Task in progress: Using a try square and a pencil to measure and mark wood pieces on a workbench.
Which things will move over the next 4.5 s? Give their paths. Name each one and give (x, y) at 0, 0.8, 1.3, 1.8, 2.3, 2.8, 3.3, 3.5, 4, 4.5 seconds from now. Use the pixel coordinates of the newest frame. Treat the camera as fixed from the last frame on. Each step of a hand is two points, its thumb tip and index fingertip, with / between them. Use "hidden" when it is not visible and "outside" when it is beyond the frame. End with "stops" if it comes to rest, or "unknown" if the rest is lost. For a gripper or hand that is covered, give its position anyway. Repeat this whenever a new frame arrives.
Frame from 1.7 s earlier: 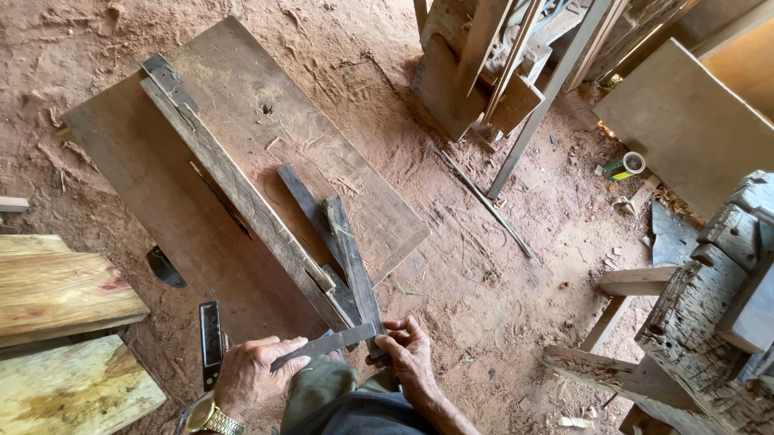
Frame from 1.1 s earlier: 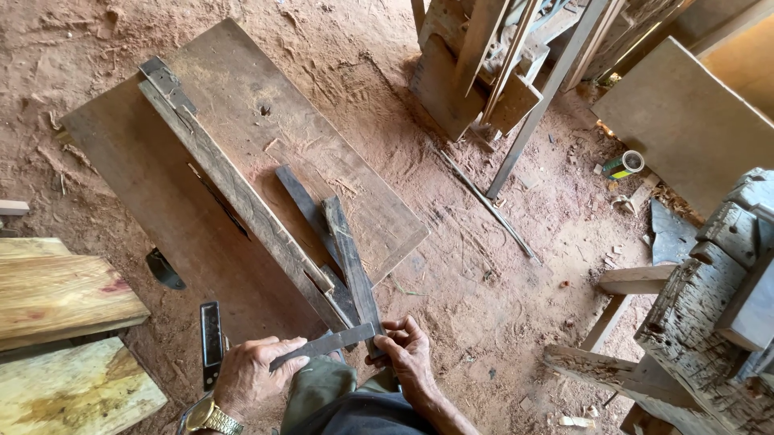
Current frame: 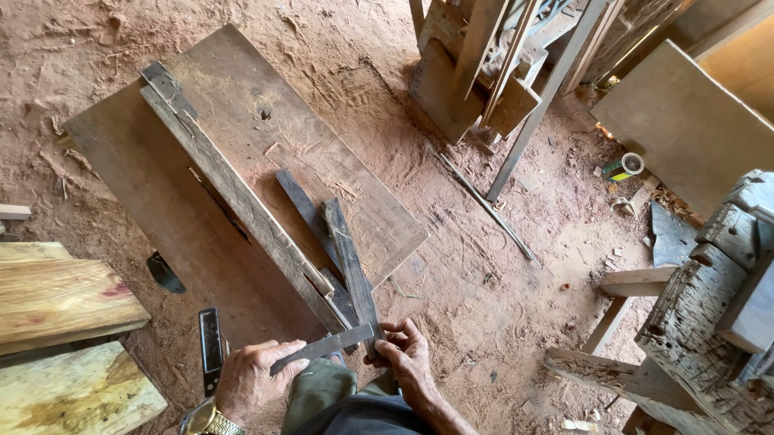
try square with black handle: (290, 359) (300, 348) (301, 347) (303, 347) (307, 346) (311, 345) (304, 343) (303, 345) stops
left hand: (303, 364)/(300, 344) (315, 350)/(312, 333) stops

